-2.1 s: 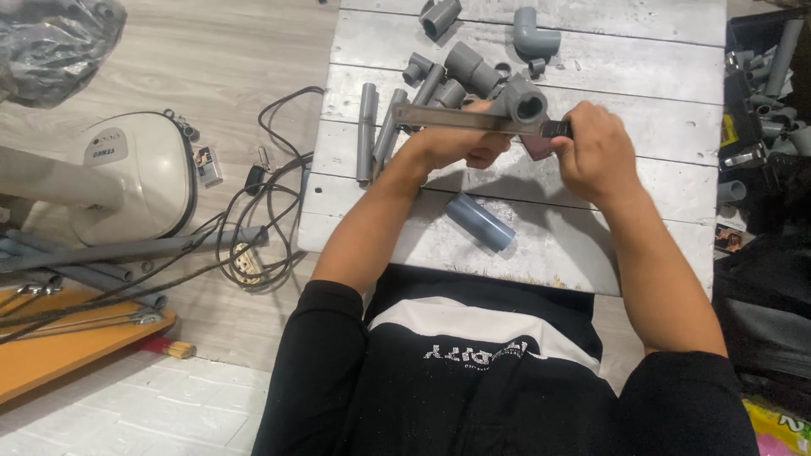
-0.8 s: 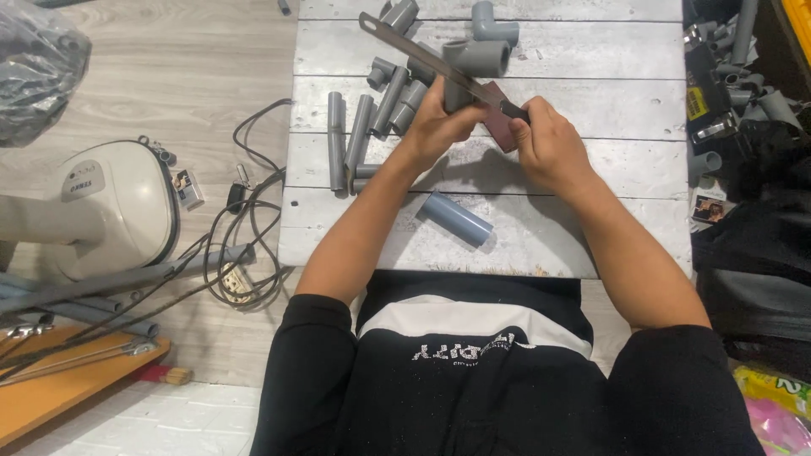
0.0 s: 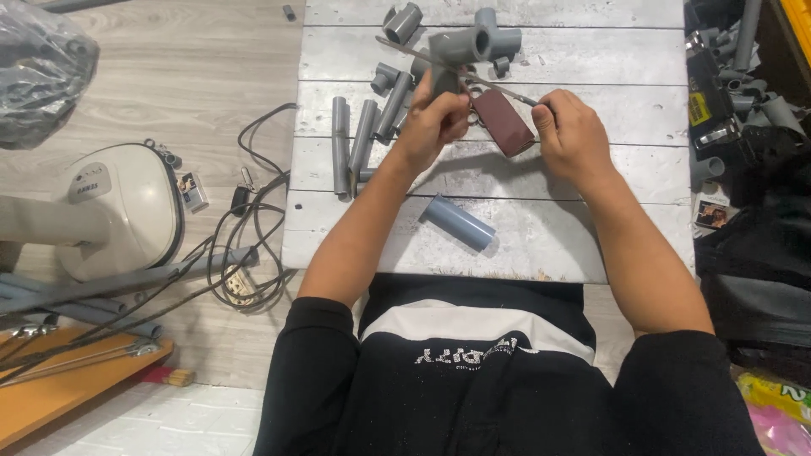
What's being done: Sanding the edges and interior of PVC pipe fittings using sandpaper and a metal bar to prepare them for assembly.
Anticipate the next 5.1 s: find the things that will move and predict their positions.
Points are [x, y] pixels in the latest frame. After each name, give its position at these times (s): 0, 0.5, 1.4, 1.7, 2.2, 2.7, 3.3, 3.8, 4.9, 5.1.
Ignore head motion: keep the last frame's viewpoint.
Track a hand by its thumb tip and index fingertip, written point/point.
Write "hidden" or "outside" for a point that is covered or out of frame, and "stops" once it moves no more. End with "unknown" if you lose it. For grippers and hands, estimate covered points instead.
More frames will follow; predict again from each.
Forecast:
gray PVC tee fitting: [454, 53] [472, 61] [465, 88] [479, 98] [477, 78] [458, 57] [460, 58] [483, 70] [443, 54] [441, 53]
flat metal blade with black handle: [466, 73] [466, 82] [457, 113] [446, 115] [453, 81] [448, 66] [456, 69] [469, 77] [463, 73] [462, 72]
left hand: [466, 101]/[459, 82] [470, 101]/[469, 107] [472, 134]/[457, 135] [492, 139]/[479, 143] [489, 118]/[482, 110] [476, 99]/[468, 80] [475, 97]/[466, 78] [493, 98]/[481, 77] [459, 84]/[436, 57] [456, 83]/[438, 58]
right hand: [538, 105]/[542, 117] [540, 105]/[548, 110] [529, 125]/[546, 116] [517, 127]/[532, 128] [525, 116]/[532, 122] [525, 117]/[523, 114] [540, 125]/[529, 111] [536, 116]/[529, 109] stops

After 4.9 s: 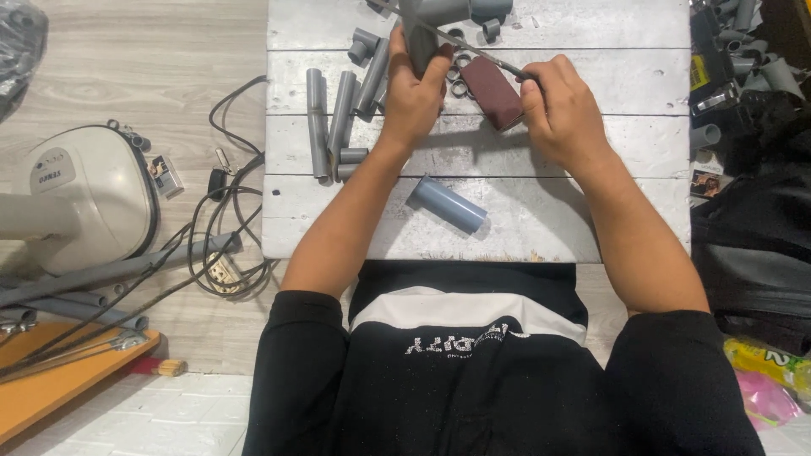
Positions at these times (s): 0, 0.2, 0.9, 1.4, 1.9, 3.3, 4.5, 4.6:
gray PVC tee fitting: [427, 18] [425, 17] [426, 17] [435, 18] [463, 27] [448, 18] [467, 27] [494, 50]
left hand: [445, 52]/[419, 21] [442, 51]/[421, 23] [445, 52]/[420, 19] [451, 59]/[425, 21] [462, 63]/[455, 17] [441, 61]/[446, 67] [463, 78]/[456, 16] [493, 97]/[495, 44]
right hand: [529, 83]/[525, 79] [529, 84]/[525, 77] [526, 85]/[523, 77] [523, 87]/[520, 80] [526, 87]/[519, 80] [537, 79]/[540, 80] [538, 79]/[549, 86] [517, 91]/[529, 96]

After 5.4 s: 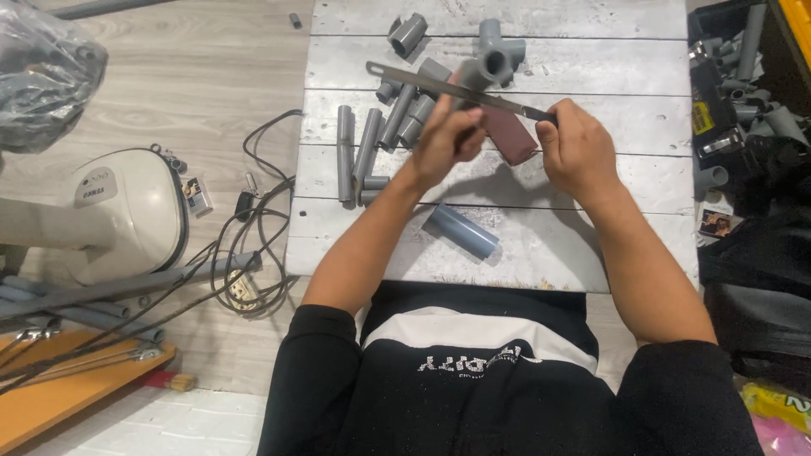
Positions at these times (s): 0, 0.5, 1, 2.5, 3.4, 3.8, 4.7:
gray PVC tee fitting: [480, 73] [475, 75] [469, 75] [479, 91] [491, 99] [467, 83] [500, 113]
flat metal blade with black handle: [461, 92] [469, 95] [468, 96] [452, 105] [442, 109] [453, 101] [431, 127]
left hand: [478, 111]/[472, 58] [476, 113]/[459, 57] [473, 115]/[463, 55] [492, 126]/[486, 68] [502, 131]/[496, 75] [478, 117]/[477, 77] [509, 147]/[502, 96]
right hand: [542, 121]/[552, 124] [552, 117]/[567, 121] [549, 118]/[563, 126] [535, 124]/[548, 127] [527, 128]/[539, 127] [534, 125]/[551, 119] [513, 144]/[534, 129]

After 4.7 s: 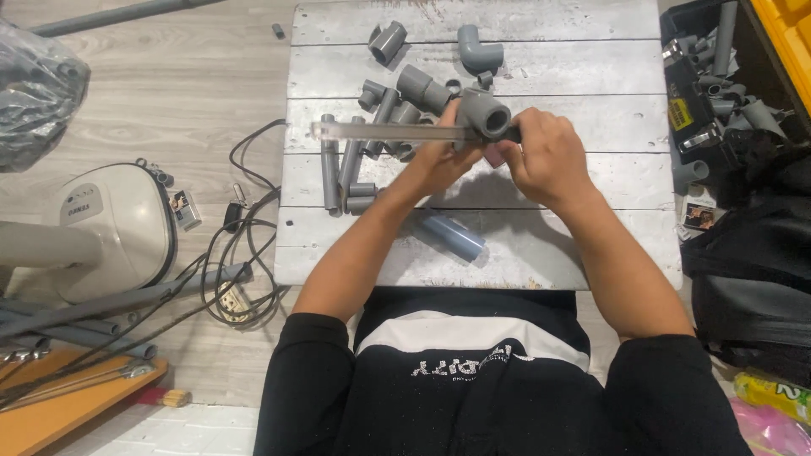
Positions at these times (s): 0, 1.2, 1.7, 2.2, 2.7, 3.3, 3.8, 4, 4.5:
gray PVC tee fitting: [482, 115] [490, 109] [454, 89] [447, 87] [481, 105] [455, 92] [450, 90] [450, 90] [469, 103]
flat metal blade with black handle: [414, 132] [437, 123] [447, 107] [443, 105] [431, 122] [446, 110] [442, 107] [442, 107] [425, 113]
left hand: [492, 149]/[483, 99] [493, 141]/[484, 88] [472, 116]/[456, 68] [466, 123]/[456, 84] [491, 134]/[479, 89] [471, 127]/[460, 81] [470, 129]/[458, 139] [470, 123]/[456, 138] [485, 141]/[478, 112]
right hand: [496, 145]/[516, 130] [513, 139]/[534, 123] [525, 126]/[539, 124] [520, 123]/[542, 121] [503, 137]/[529, 121] [516, 128]/[542, 119] [513, 127]/[538, 119] [512, 127]/[533, 119] [498, 139]/[518, 125]

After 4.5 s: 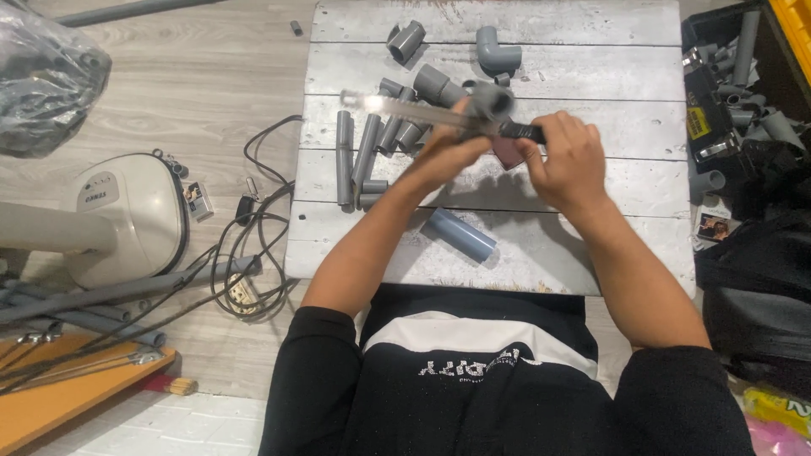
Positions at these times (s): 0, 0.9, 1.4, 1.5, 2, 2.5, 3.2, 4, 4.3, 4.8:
gray PVC tee fitting: [487, 106] [469, 91] [489, 108] [485, 104] [472, 96] [455, 86] [500, 121] [497, 121] [471, 95] [474, 100]
flat metal blade with black handle: [442, 115] [454, 110] [444, 118] [446, 116] [452, 109] [462, 108] [439, 137] [441, 134] [464, 114] [460, 117]
left hand: [501, 144]/[495, 115] [484, 136]/[478, 138] [501, 139]/[498, 108] [497, 136]/[498, 110] [487, 133]/[480, 96] [488, 135]/[474, 80] [516, 156]/[507, 109] [514, 148]/[505, 106] [484, 123]/[467, 82] [490, 127]/[469, 78]
right hand: [514, 143]/[535, 130] [522, 133]/[539, 114] [522, 138]/[528, 126] [525, 137]/[531, 127] [520, 133]/[535, 123] [531, 129]/[545, 117] [512, 152]/[526, 148] [512, 148]/[524, 148] [541, 126]/[554, 130] [539, 128]/[551, 132]

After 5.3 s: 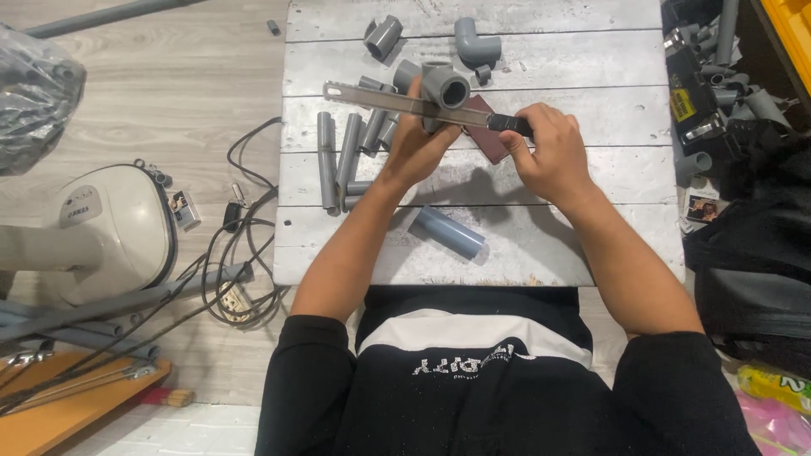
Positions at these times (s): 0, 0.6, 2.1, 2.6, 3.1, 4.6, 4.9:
gray PVC tee fitting: [442, 91] [473, 109] [465, 101] [448, 92] [446, 91] [469, 103] [441, 86]
flat metal blade with black handle: [427, 109] [414, 124] [427, 119] [437, 110] [434, 108] [433, 121] [450, 105]
left hand: [466, 120]/[450, 82] [490, 145]/[478, 90] [478, 132]/[468, 92] [470, 125]/[459, 78] [466, 122]/[455, 81] [492, 143]/[468, 83] [460, 122]/[426, 72]
right hand: [504, 132]/[518, 130] [487, 140]/[504, 124] [497, 132]/[514, 122] [512, 121]/[524, 122] [514, 121]/[521, 121] [496, 132]/[514, 118] [528, 114]/[537, 112]

